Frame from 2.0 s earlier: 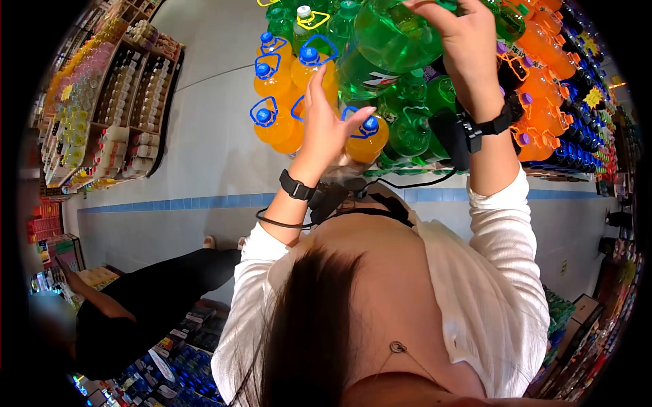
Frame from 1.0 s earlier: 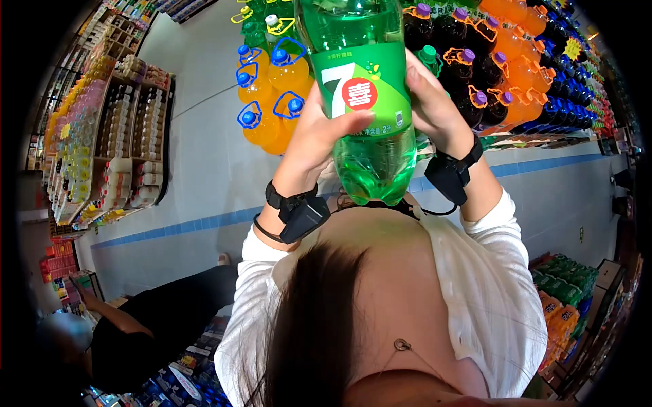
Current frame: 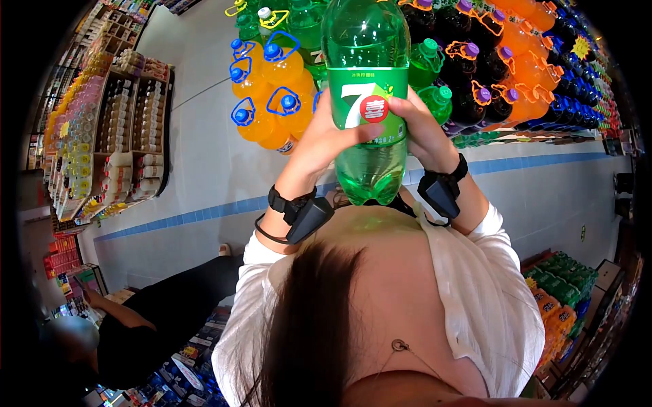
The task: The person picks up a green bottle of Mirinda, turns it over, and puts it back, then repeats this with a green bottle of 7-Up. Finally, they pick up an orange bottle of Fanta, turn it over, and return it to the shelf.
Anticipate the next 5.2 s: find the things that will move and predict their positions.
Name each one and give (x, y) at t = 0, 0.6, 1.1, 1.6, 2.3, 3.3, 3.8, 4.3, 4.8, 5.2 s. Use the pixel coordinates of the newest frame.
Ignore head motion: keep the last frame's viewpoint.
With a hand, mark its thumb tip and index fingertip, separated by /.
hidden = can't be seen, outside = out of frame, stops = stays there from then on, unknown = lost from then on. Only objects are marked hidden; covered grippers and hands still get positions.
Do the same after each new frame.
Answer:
green 7-Up bottle: (367, 97) (368, 87) (355, 85) (335, 88) (343, 102) (348, 98) (343, 86) (343, 98) (345, 55) (323, 34)
left hand: (382, 128)/(364, 81) (372, 141)/(331, 86) (379, 123)/(347, 85) (324, 115)/(335, 83) (319, 129)/(345, 89) (334, 126)/(347, 91) (302, 44)/(286, 21) (347, 30)/(344, 13) outside outside
right hand: (387, 97)/(371, 73) (380, 86)/(373, 66) (373, 84)/(377, 59) (406, 87)/(381, 62) (363, 133)/(352, 79) (368, 122)/(355, 84) (357, 141)/(359, 74) (364, 166)/(368, 79) (354, 139)/(368, 45) (326, 75)/outside

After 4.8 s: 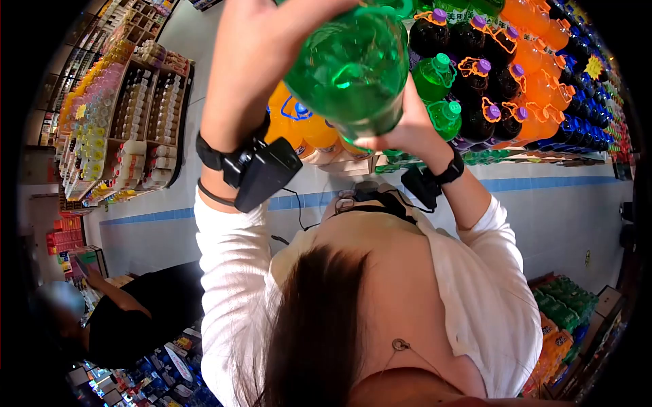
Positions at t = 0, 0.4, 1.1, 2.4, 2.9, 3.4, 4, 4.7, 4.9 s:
green 7-Up bottle: (351, 66) (333, 45) (335, 53) (342, 64) (341, 64) (339, 61) (337, 66) stops
orange Fanta bottle: (354, 146) (354, 146) (354, 146) (354, 146) (354, 146) (354, 146) (349, 128) (353, 131) (354, 134)
left hand: outside outside (335, 16)/(337, 16) (348, 37)/(345, 36) (351, 39)/(340, 31) (332, 77)/(310, 52) (361, 156)/(342, 126) (368, 144)/(339, 120) (366, 150)/(342, 123)
right hand: (358, 146)/(378, 58) (335, 84)/(355, 3) (337, 86)/(345, 39) (330, 69)/(346, 42) (328, 71)/(343, 38) (335, 69)/(352, 42) (335, 128)/(348, 94) (339, 121)/(351, 102) (343, 126)/(354, 106)

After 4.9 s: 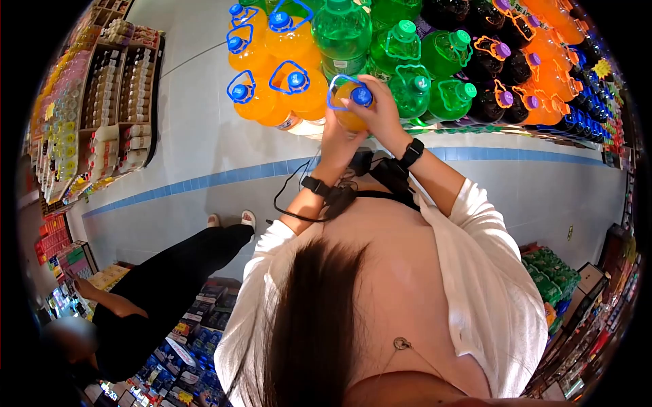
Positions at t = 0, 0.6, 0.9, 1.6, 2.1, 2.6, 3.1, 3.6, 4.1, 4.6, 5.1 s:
orange Fanta bottle: (354, 109) (362, 107) (344, 78) (372, 86) (373, 87) (364, 87) (349, 77) (331, 84) (333, 86) (351, 82) (349, 91)
left hand: (370, 129)/(342, 97) (384, 127)/(351, 85) (365, 98)/(332, 47) (362, 8)/outside (322, 48)/(365, 37) (317, 55)/(350, 44) (360, 53)/(333, 30) (250, 73)/(291, 13) (223, 80)/outside (307, 27)/(329, 19) (303, 36)/(325, 30)
right hand: (346, 102)/(359, 79) (356, 119)/(361, 64) (411, 93)/(403, 37) (434, 155)/(380, 101) (437, 146)/(378, 114) (427, 149)/(374, 114) (385, 155)/(390, 89) (438, 118)/(412, 68) (452, 142)/(372, 121) (436, 150)/(381, 97) (407, 148)/(378, 102)

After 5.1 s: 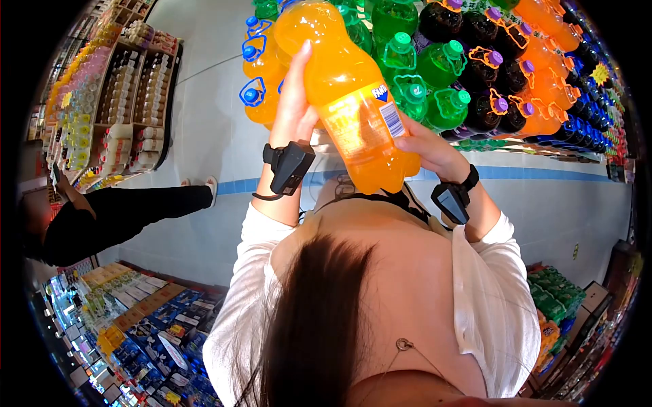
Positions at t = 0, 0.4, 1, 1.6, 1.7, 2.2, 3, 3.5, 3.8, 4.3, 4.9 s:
orange Fanta bottle: (346, 94) (359, 96) (365, 97) (368, 103) (371, 106) (379, 119) (364, 121) (358, 106) stops
left hand: (305, 43)/(325, 40) (337, 54)/(347, 49) (368, 86)/(367, 55) (376, 146)/(365, 76) (381, 147)/(365, 74) (391, 157)/(386, 90) (378, 145)/(371, 107) (377, 121)/(366, 92) (375, 122)/(364, 93) (371, 127)/(362, 97) (370, 128)/(361, 100)
right hand: (395, 140)/(372, 104) (391, 137)/(372, 103) (389, 168)/(377, 110) (397, 163)/(376, 97) (406, 147)/(390, 68) (372, 124)/(360, 80) (351, 127)/(348, 99) (347, 108)/(346, 84) (348, 107)/(348, 83) (348, 107)/(350, 84) (345, 105)/(355, 78)

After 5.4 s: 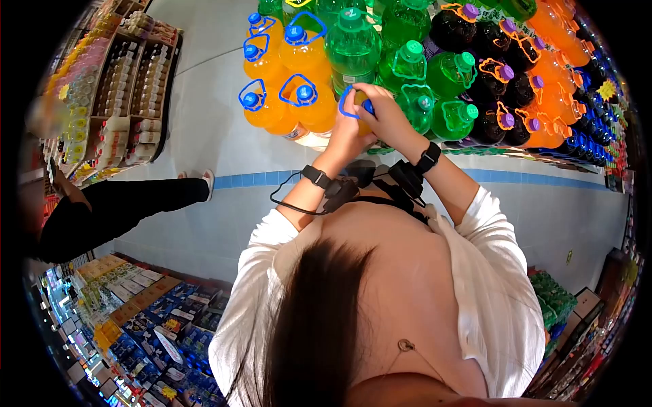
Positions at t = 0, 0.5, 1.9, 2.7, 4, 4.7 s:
orange Fanta bottle: (313, 108) (313, 108) (305, 112) (304, 119) (289, 144) (264, 122)
left hand: (376, 134)/(357, 90) (376, 134)/(351, 91) (279, 142)/(276, 130) (274, 121)/(236, 104) (302, 188)/(285, 118) (271, 156)/(267, 112)
right hand: (357, 109)/(356, 86) (358, 110)/(355, 87) (293, 97)/(311, 89) (296, 105)/(308, 94) (255, 138)/(268, 114) (282, 151)/(298, 75)

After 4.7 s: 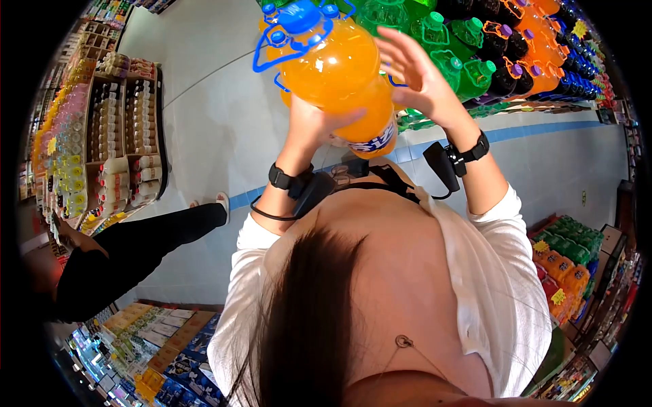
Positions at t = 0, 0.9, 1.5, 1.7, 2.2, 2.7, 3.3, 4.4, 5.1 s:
orange Fanta bottle: (341, 81) (367, 80) (368, 74) (366, 76) (357, 61) (345, 66) (342, 69) (332, 75) (343, 79)
left hand: (363, 110)/(348, 68) (329, 39)/(343, 28) (328, 63)/(360, 60) (322, 66)/(359, 63) (385, 89)/(352, 49) (318, 75)/(337, 55) (289, 82)/(328, 53) (293, 34)/(295, 26) (357, 100)/(335, 56)
right hand: (385, 97)/(380, 31) (411, 102)/(362, 85) (405, 94)/(365, 77) (403, 96)/(364, 77) (373, 111)/(378, 64) (404, 103)/(394, 69) (427, 127)/(363, 100) (379, 148)/(372, 80) (387, 155)/(377, 89)

